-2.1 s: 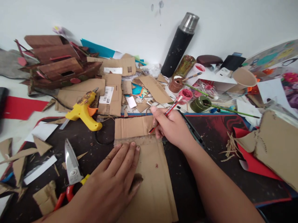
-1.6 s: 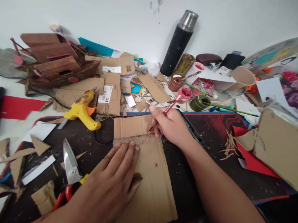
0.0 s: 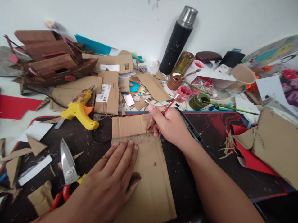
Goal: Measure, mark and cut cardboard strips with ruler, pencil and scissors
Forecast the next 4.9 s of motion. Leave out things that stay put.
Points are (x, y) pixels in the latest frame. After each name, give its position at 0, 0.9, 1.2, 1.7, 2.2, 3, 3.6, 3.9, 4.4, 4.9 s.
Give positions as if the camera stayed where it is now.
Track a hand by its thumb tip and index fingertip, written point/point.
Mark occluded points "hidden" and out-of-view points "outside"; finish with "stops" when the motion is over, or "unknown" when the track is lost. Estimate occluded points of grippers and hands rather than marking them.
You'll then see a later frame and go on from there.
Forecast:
red pencil: (163, 112) (163, 112) (163, 113) (164, 112) (166, 111) (164, 113) (171, 118) (176, 122) (176, 125) (174, 126)
right hand: (145, 104)/(151, 124) (145, 105)/(152, 125) (145, 105)/(152, 124) (146, 102)/(148, 121) (149, 98)/(146, 116) (148, 99)/(146, 117) (154, 105)/(152, 122) (160, 110)/(157, 126) (158, 115)/(155, 129) (156, 116)/(154, 133)

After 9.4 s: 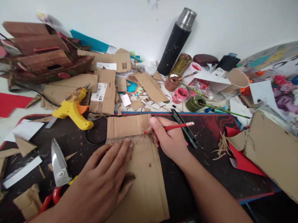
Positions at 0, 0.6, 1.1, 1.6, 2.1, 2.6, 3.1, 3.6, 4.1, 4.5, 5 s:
red pencil: (168, 128) (168, 128) (168, 128) (169, 129) (169, 129) (169, 131) (161, 133) (158, 134) stops
right hand: (150, 118)/(148, 134) (150, 118)/(148, 134) (150, 119)/(148, 134) (150, 119)/(148, 134) (150, 119)/(148, 134) (150, 120)/(147, 135) (141, 122)/(140, 136) (139, 124)/(139, 138) (140, 124)/(140, 137) (141, 124)/(140, 138) (139, 125)/(139, 138)

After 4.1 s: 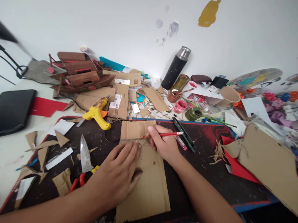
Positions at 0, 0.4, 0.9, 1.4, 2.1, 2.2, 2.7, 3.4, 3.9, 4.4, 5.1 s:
red pencil: (162, 135) (162, 135) (162, 135) (172, 132) (171, 128) (172, 126) (164, 113) (166, 117) (165, 116) (164, 116) (162, 118)
clear plastic ruler: (137, 142) (137, 142) (137, 142) (138, 142) (138, 136) (138, 134) (139, 126) (139, 126) stops
left hand: (141, 166)/(141, 147) (142, 166)/(142, 147) (143, 167)/(142, 147) (142, 167)/(141, 148) (143, 161)/(139, 141) (142, 159)/(139, 139) (143, 150)/(141, 131) (136, 140)/(136, 128) (137, 145)/(135, 127) (136, 145)/(135, 129) (137, 142)/(135, 129)
right hand: (149, 126)/(147, 138) (149, 126)/(147, 139) (147, 127)/(146, 139) (158, 121)/(153, 132) (160, 116)/(155, 129) (161, 114)/(156, 127) (151, 100)/(147, 116) (156, 105)/(150, 119) (155, 105)/(150, 118) (153, 106)/(151, 119) (151, 107)/(148, 120)

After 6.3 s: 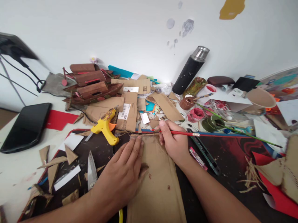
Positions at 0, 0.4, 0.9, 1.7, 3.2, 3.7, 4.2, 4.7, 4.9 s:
right hand: (160, 120)/(161, 137) (160, 120)/(157, 134) (160, 121)/(157, 133) (160, 120)/(157, 133) (157, 124)/(156, 138) (156, 125)/(155, 139) (158, 123)/(156, 137) stops

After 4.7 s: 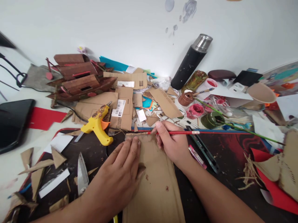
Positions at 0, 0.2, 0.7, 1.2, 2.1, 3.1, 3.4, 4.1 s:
red pencil: (173, 133) (172, 132) (172, 133) (168, 133) (165, 132) stops
right hand: (156, 120)/(153, 135) (156, 121)/(153, 135) (155, 121)/(153, 136) (150, 122)/(151, 137) (147, 122)/(150, 139) (147, 121)/(148, 137) (146, 122)/(146, 137) (146, 121)/(148, 138)

